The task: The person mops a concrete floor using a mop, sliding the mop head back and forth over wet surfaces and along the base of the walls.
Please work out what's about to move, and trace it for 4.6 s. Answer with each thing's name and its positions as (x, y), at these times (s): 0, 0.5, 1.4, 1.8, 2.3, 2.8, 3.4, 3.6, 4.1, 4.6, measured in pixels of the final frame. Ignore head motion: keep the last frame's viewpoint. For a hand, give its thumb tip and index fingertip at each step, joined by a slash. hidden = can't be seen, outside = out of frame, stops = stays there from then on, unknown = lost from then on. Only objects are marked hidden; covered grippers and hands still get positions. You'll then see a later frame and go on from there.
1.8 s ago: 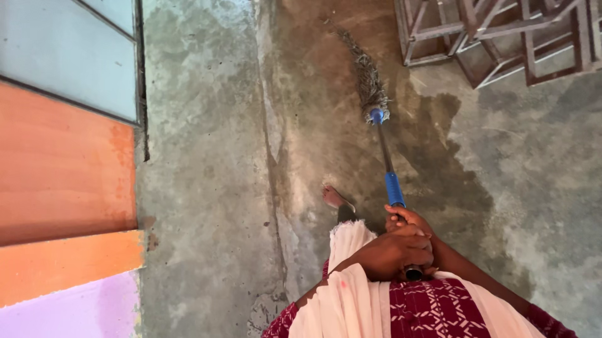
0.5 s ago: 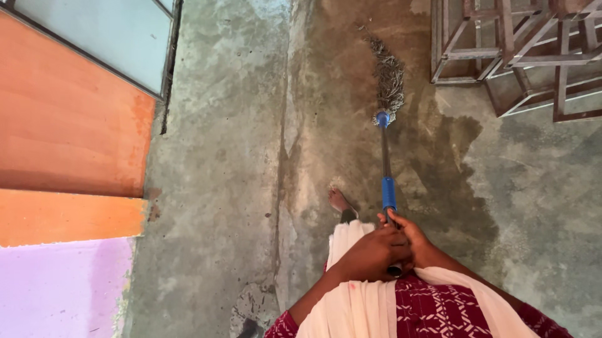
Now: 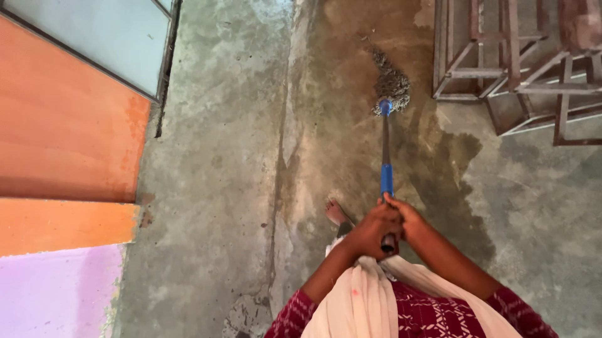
string mop with metal handle and blue grip: (387, 150) (391, 143) (389, 165) (393, 131) (377, 180) (375, 175) (380, 134) (379, 149) (391, 215) (394, 239)
left hand: (393, 249)/(395, 240) (398, 241)/(402, 234) (398, 276)/(402, 270) (394, 216)/(400, 212) (391, 291)/(397, 283) (391, 281)/(390, 276) (393, 226)/(397, 221) (400, 236)/(394, 235) outside outside
right hand: (386, 194)/(382, 203) (392, 188)/(385, 196) (397, 213)/(383, 219) (390, 168)/(381, 177) (381, 258)/(374, 236) (373, 220)/(369, 223) (381, 174)/(379, 180) (380, 183)/(374, 186) (436, 261)/(422, 259) (444, 311)/(424, 301)

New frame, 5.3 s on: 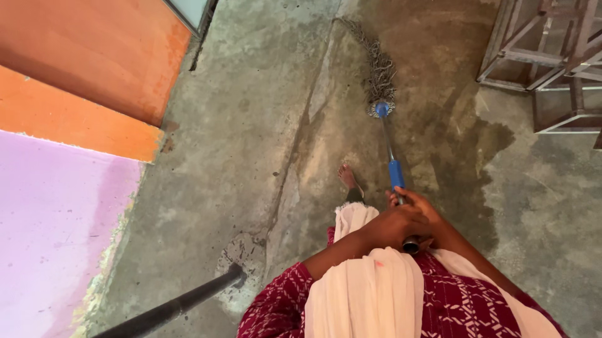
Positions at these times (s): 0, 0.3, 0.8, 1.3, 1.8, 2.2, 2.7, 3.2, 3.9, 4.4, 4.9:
string mop with metal handle and blue grip: (390, 146) (393, 139) (392, 92) (386, 117) (378, 124) (379, 96) (376, 98) (386, 123) (390, 74) (394, 99) (387, 159)
left hand: (420, 249)/(421, 244) (413, 248)/(418, 243) (401, 173)/(408, 168) (405, 211)/(404, 203) (398, 219)/(402, 211) (395, 179)/(400, 175) (400, 187)/(405, 178) (396, 218)/(397, 210) (396, 139)/(395, 133) (408, 185)/(409, 179) (406, 259)/(404, 248)
right hand: (398, 193)/(389, 194) (403, 189)/(391, 192) (391, 131)/(388, 145) (389, 162)/(378, 170) (386, 169)/(373, 177) (388, 138)/(375, 147) (393, 145)/(387, 157) (383, 170)/(381, 181) (383, 116)/(380, 124) (398, 155)/(393, 155) (387, 210)/(379, 218)

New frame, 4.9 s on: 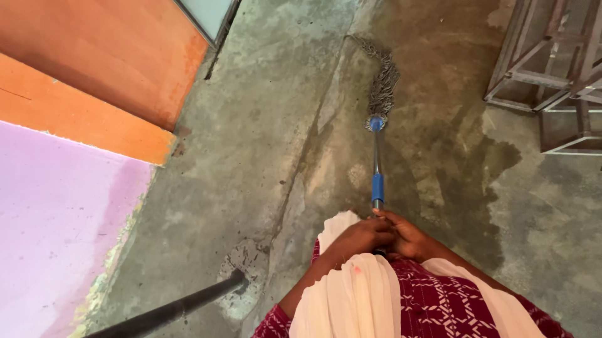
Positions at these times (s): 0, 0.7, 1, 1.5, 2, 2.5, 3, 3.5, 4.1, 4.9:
string mop with metal handle and blue grip: (377, 161) (377, 131) (377, 140) (380, 141) (379, 126) (379, 149) (382, 118) (374, 155) (376, 126) (367, 152)
left hand: (392, 256)/(390, 246) (385, 208)/(384, 204) (380, 227)/(385, 218) (384, 223)/(387, 216) (386, 202)/(390, 195) (383, 243)/(386, 232) (390, 189)/(394, 181) (375, 239)/(380, 235) (381, 204)/(383, 197) (374, 232)/(376, 226)
right hand: (377, 211)/(370, 219) (376, 172)/(371, 180) (376, 189)/(366, 194) (379, 189)/(375, 195) (379, 173)/(377, 178) (377, 201)/(371, 206) (381, 157)/(378, 165) (371, 205)/(363, 213) (373, 167)/(368, 176) (368, 194)/(361, 202)

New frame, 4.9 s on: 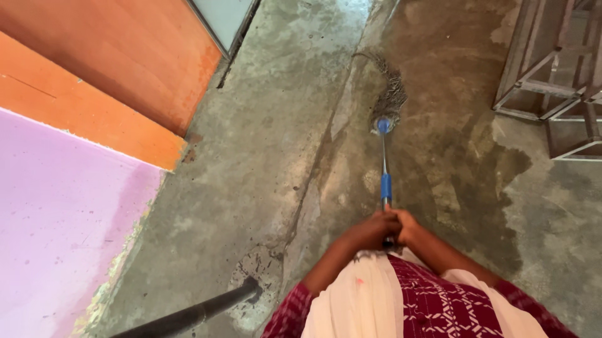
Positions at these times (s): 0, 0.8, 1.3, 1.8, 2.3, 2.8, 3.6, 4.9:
string mop with metal handle and blue grip: (385, 161) (390, 181) (388, 139) (383, 183) (385, 154) (382, 192) (392, 151) (386, 143)
left hand: (395, 245)/(396, 238) (399, 282)/(404, 274) (393, 216)/(401, 207) (387, 280)/(400, 273) (388, 231)/(399, 221) (389, 296)/(394, 285) (391, 229)/(399, 224) (385, 222)/(394, 219)
right hand: (384, 203)/(377, 212) (396, 231)/(384, 239) (388, 174)/(381, 182) (385, 234)/(377, 241) (384, 189)/(378, 197) (383, 236)/(377, 243) (388, 186)/(381, 195) (380, 187)/(374, 195)

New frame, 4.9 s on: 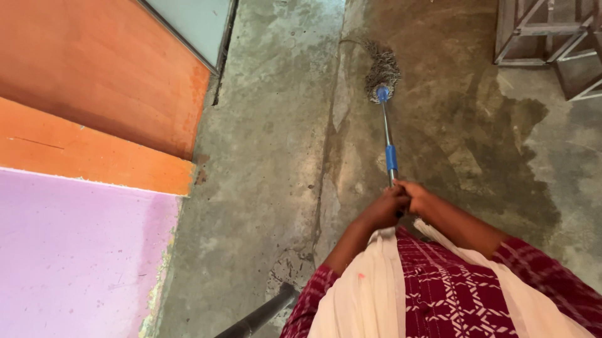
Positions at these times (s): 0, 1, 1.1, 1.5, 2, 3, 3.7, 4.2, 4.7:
string mop with metal handle and blue grip: (388, 134) (387, 125) (388, 126) (388, 138) (420, 150) (436, 216) (450, 166) (463, 225) (472, 191)
left hand: (400, 214)/(409, 209) (385, 208)/(391, 204) (392, 213)/(395, 203) (405, 218)/(397, 217) (434, 245)/(426, 238) (465, 335)/(463, 325) (451, 248)/(437, 221) (434, 331)/(424, 277) (439, 276)/(433, 249)
right hand: (390, 178)/(385, 187) (376, 174)/(374, 182) (377, 173)/(376, 179) (375, 181)/(379, 190) (402, 206)/(413, 210) (433, 266)/(432, 273) (432, 200)/(432, 212) (428, 262)/(424, 265) (438, 230)/(438, 232)

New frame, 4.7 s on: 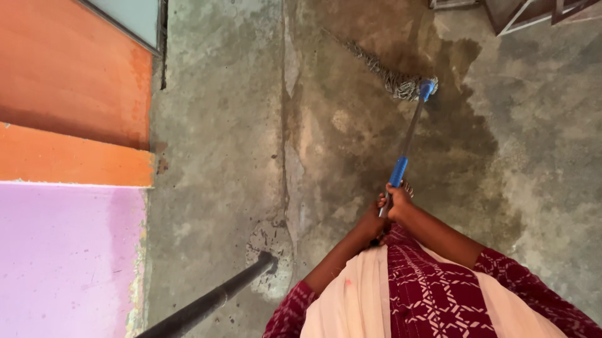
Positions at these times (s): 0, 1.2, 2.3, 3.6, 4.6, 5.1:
string mop with metal handle and blue grip: (408, 141) (396, 183) (353, 168) (351, 149) (339, 107) (346, 154)
left hand: (388, 225)/(381, 203) outside/(397, 288) (379, 264)/(371, 248) (380, 249)/(374, 236) (362, 189)/(358, 173) (379, 258)/(373, 240)
right hand: (386, 184)/(387, 185) (386, 255)/(390, 243) (368, 214)/(364, 224) (369, 201)/(365, 214) (345, 151)/(340, 161) (369, 213)/(365, 217)

